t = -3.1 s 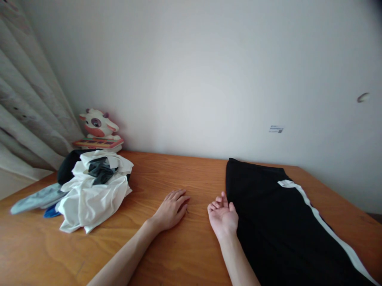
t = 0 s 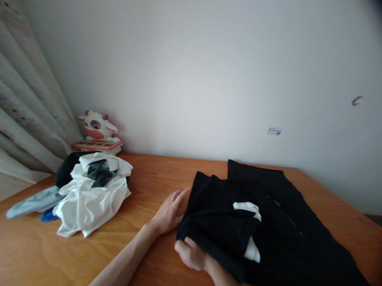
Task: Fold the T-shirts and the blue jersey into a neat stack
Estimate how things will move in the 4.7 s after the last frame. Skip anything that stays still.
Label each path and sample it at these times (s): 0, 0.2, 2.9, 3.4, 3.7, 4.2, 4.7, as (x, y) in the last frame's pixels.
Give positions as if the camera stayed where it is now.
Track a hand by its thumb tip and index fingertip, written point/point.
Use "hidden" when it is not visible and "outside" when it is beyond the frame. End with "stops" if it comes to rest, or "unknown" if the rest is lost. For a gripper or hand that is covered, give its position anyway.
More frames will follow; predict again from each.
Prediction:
black garment with white stripe: (239, 226) hidden (183, 204) (70, 115) (92, 168) (99, 164) (99, 164)
left hand: (186, 212)/(190, 190) (187, 213)/(195, 210) (163, 188)/(169, 179) (69, 120)/(27, 100) (98, 175)/(83, 165) (103, 177)/(87, 160) (191, 208)/(194, 199)

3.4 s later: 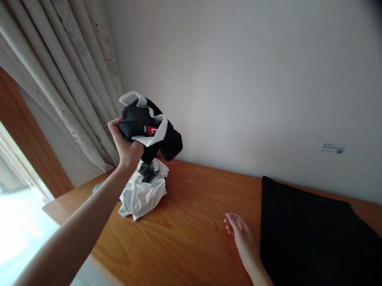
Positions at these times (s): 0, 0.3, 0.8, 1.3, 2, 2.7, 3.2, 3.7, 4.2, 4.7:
black garment with white stripe: (149, 130) (146, 166) (151, 163) stops
plain black garment: (313, 237) (313, 237) (313, 237) (313, 237) (313, 237) (336, 265) (293, 239) (264, 238) (248, 238) (226, 214)
left hand: (143, 131)/(125, 119) (146, 172)/(138, 163) (150, 174)/(142, 160) (220, 219)/(223, 210) (220, 216)/(222, 209) (219, 215)/(223, 209) (221, 215)/(223, 207) (228, 233)/(225, 198) (227, 233)/(223, 215) (210, 195)/(204, 189)
right hand: (228, 214)/(226, 217) (227, 215)/(222, 219) (225, 215)/(220, 220) (235, 210)/(230, 214) (250, 213)/(248, 216) (309, 230)/(315, 241) (268, 210)/(269, 224) (286, 213)/(274, 209) (233, 223)/(226, 217) (276, 220)/(276, 220)

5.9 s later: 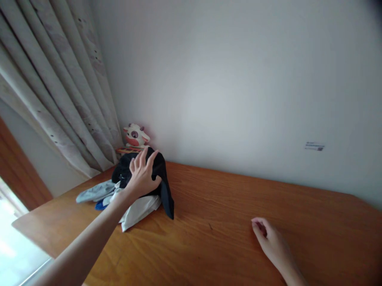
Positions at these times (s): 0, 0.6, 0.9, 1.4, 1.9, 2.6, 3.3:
left hand: (159, 175)/(158, 153) (215, 225)/(216, 213) (216, 225)/(217, 213) (215, 225)/(217, 213) (215, 226)/(217, 213) (216, 225)/(217, 214) (172, 184)/(190, 181)
right hand: (254, 224)/(252, 223) (238, 227)/(238, 213) (233, 231)/(233, 220) (233, 232)/(233, 220) (234, 231)/(234, 220) (238, 226)/(237, 219) (239, 227)/(237, 221)

